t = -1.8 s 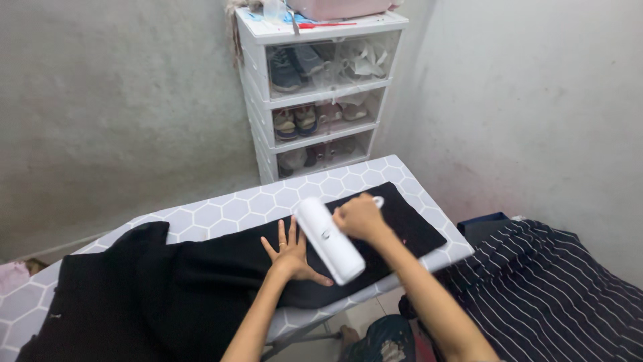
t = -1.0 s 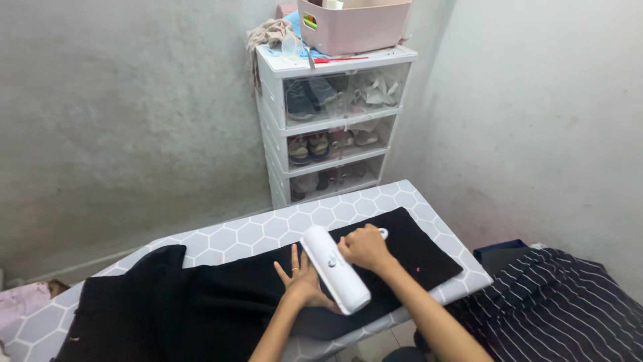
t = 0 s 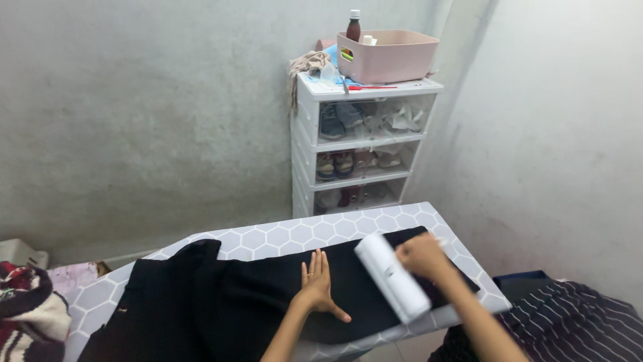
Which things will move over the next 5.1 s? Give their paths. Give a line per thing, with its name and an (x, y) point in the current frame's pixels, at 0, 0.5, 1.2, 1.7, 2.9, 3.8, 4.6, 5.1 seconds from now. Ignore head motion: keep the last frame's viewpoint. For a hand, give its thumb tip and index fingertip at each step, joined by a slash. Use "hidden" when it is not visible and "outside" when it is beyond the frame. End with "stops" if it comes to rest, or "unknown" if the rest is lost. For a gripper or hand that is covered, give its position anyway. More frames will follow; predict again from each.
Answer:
white lint roller: (395, 275) (369, 292) (343, 289) (429, 249) (358, 274) (418, 216) stops
black trousers: (256, 300) (256, 300) (256, 300) (256, 300) (256, 300) (256, 300) (262, 312) (231, 332)
left hand: (347, 324)/(320, 253) (343, 324)/(317, 253) (329, 335)/(306, 261) (331, 336)/(304, 260) (326, 333)/(301, 258) (339, 323)/(309, 259) (271, 296)/(278, 252) (199, 311)/(198, 287)
right hand: (399, 250)/(409, 257) (374, 261)/(386, 269) (351, 262)/(361, 269) (439, 231)/(446, 235) (367, 251)/(372, 256) (421, 231)/(432, 223) (398, 262)/(387, 238) (341, 280)/(346, 264)

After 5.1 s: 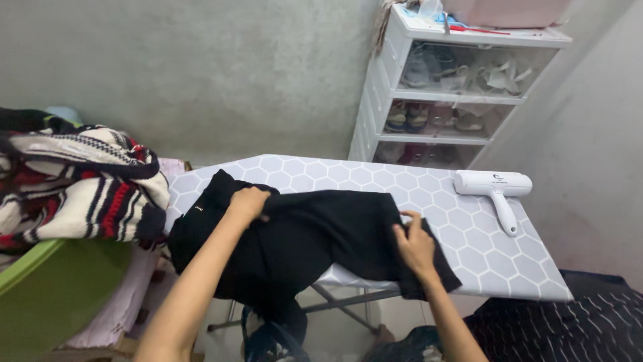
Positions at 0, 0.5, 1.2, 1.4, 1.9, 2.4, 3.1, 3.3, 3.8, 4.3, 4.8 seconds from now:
white lint roller: (493, 186) (493, 186) (493, 186) (493, 186) (493, 186) (493, 186) (493, 186) (497, 184) (511, 184) (530, 181) (366, 167)
black trousers: (296, 239) (311, 222) (345, 115) (335, 119) (316, 189) (333, 199) (353, 222) (353, 222) (353, 222) (353, 222) (351, 234)
left hand: (266, 219)/(267, 200) (317, 113)/(296, 96) (288, 140)/(275, 114) (286, 162)/(268, 133) (281, 221)/(270, 197) (244, 231)/(247, 214) (283, 258)/(274, 238) (308, 243)/(299, 223) (372, 238)/(368, 224) (398, 273)/(401, 251) (235, 196)/(210, 197)
right hand: (397, 225)/(404, 212) (320, 262)/(338, 234) (397, 89)/(409, 77) (407, 120)/(419, 105) (377, 228)/(379, 207) (488, 234)/(487, 227) (514, 218)/(528, 214) (496, 207)/(514, 206) (493, 211)/(503, 215) (530, 206)/(539, 209) (363, 183)/(366, 194)

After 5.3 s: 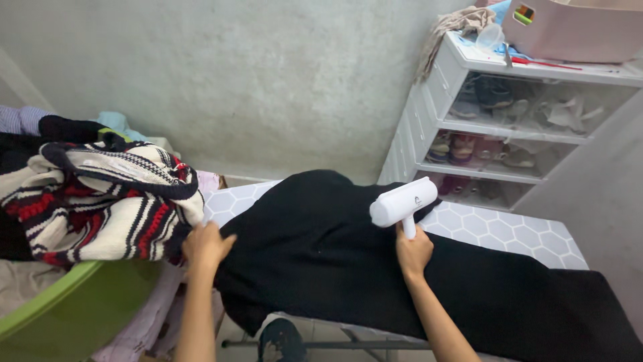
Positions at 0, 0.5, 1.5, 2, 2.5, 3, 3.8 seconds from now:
white lint roller: (405, 204) (388, 205) (360, 220) (319, 236) (346, 219) (257, 237) (283, 229)
left hand: (239, 234)/(218, 230) (284, 181)/(269, 181) (230, 234)/(229, 193) (234, 225)/(215, 235) (227, 226)/(217, 234) (223, 225)/(215, 236) (222, 224)/(213, 229)
right hand: (399, 219)/(403, 228) (389, 223)/(395, 231) (379, 235)/(385, 239) (350, 230)/(349, 225) (375, 214)/(378, 209) (289, 221)/(290, 218) (318, 220)/(319, 216)

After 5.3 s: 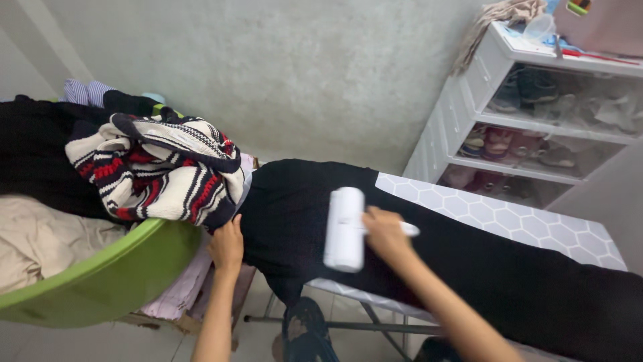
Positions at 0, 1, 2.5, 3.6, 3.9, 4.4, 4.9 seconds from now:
white lint roller: (347, 229) (390, 242) (380, 221) (361, 242) (431, 214) (415, 227) (323, 221)
left hand: (239, 216)/(233, 220) (237, 218)/(233, 229) (342, 207)/(337, 187) (306, 195)/(309, 178) (304, 194)/(302, 176) (303, 197)/(303, 177) (273, 203)/(274, 182)
right hand: (371, 229)/(367, 222) (416, 240)/(410, 235) (399, 213)/(398, 210) (380, 225)/(377, 224) (444, 205)/(441, 206) (432, 221)/(428, 218) (339, 209)/(340, 209)

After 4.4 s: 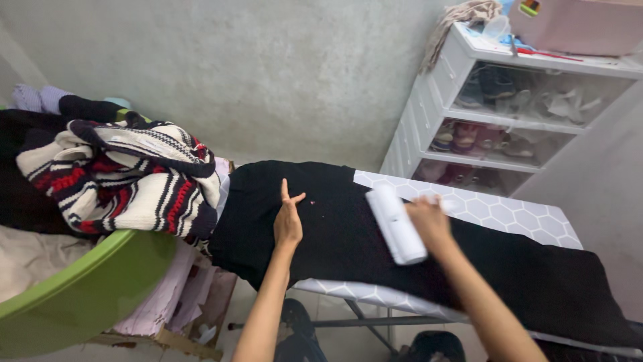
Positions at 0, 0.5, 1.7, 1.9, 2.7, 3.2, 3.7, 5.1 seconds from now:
white lint roller: (398, 223) (308, 223) (439, 236) (454, 236) (449, 242) (425, 240) (427, 235) (418, 236)
left hand: (286, 200)/(285, 180) (256, 208)/(255, 186) (310, 212)/(308, 194) (312, 211)/(308, 195) (300, 204)/(296, 206) (294, 205)/(291, 206) (357, 226)/(356, 224) (360, 232)/(361, 225)
right hand: (414, 216)/(410, 214) (323, 210)/(324, 210) (457, 231)/(459, 231) (471, 231)/(471, 232) (463, 239)/(464, 238) (440, 238)/(440, 235) (448, 233)/(446, 232) (434, 234)/(433, 234)

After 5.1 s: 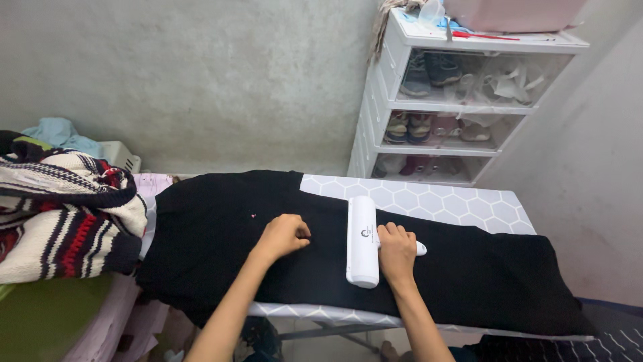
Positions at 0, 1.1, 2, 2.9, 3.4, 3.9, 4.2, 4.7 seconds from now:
white lint roller: (365, 241) (365, 242) (365, 242) (329, 230) (445, 255) (316, 229) (441, 242) (328, 240)
left hand: (305, 243)/(307, 236) (305, 244)/(307, 240) (309, 202)/(306, 203) (283, 235)/(283, 215) (283, 233)/(283, 212) (286, 229)/(285, 208) (286, 229)/(285, 209) (309, 238)/(308, 220)
right hand: (381, 237)/(380, 238) (381, 238)/(380, 237) (381, 240)/(380, 236) (345, 223)/(344, 221) (460, 251)/(461, 251) (333, 216)/(333, 217) (454, 235)/(452, 234) (345, 229)/(347, 231)

